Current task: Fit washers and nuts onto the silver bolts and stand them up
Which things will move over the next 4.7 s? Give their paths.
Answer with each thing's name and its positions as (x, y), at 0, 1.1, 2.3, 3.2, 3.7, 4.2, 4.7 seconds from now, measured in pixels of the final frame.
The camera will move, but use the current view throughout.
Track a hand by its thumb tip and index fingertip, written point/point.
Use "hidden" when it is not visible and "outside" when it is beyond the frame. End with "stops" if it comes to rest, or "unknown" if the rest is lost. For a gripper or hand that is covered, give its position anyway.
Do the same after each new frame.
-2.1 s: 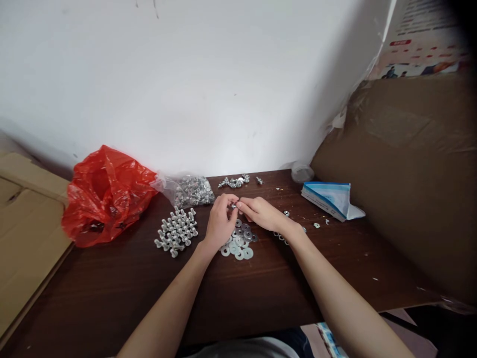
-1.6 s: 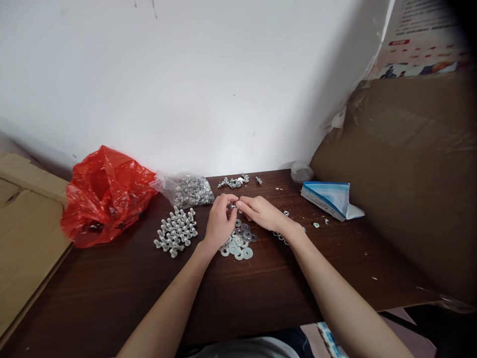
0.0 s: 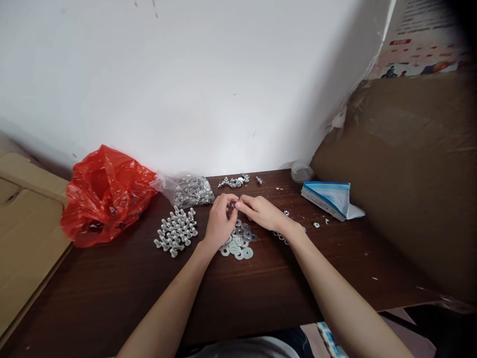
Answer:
right hand: (237, 203)/(243, 212) (237, 204)/(243, 211) (236, 207)/(242, 210) (239, 200)/(241, 204) (238, 202)/(239, 198) (239, 204)/(238, 198) (240, 204)/(239, 202)

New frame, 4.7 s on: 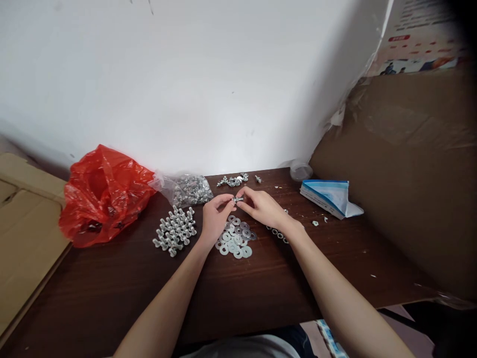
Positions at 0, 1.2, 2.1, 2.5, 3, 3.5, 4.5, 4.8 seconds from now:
silver bolt with washer and nut: (238, 200) (236, 200) (238, 202) (239, 201) (238, 202) (229, 204) stops
left hand: (236, 202)/(234, 198) (236, 202)/(235, 198) (237, 203)/(236, 200) (234, 200)/(234, 199) (234, 201)/(234, 200) (227, 205)/(227, 203) (222, 201)/(225, 204) (224, 201)/(226, 201)
right hand: (239, 203)/(238, 201) (239, 200)/(240, 205) (240, 205)/(237, 201) (240, 205)/(237, 201) (239, 206)/(236, 202) (232, 207)/(227, 203) stops

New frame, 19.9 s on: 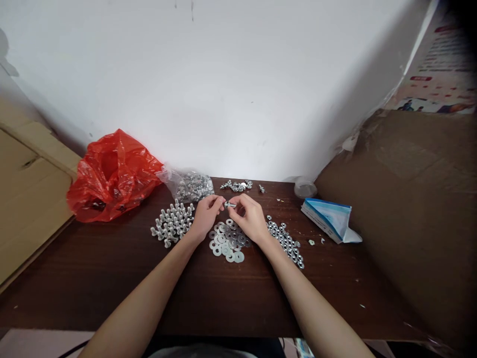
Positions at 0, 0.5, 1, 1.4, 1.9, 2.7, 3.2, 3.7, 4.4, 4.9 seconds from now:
left hand: (224, 197)/(226, 203) (224, 196)/(228, 206) (224, 197)/(229, 204) (223, 196)/(228, 201) (224, 197)/(228, 207) (222, 194)/(226, 205) (223, 195)/(228, 206) (226, 197)/(226, 214) (225, 196)/(227, 213) (224, 201)/(228, 203)

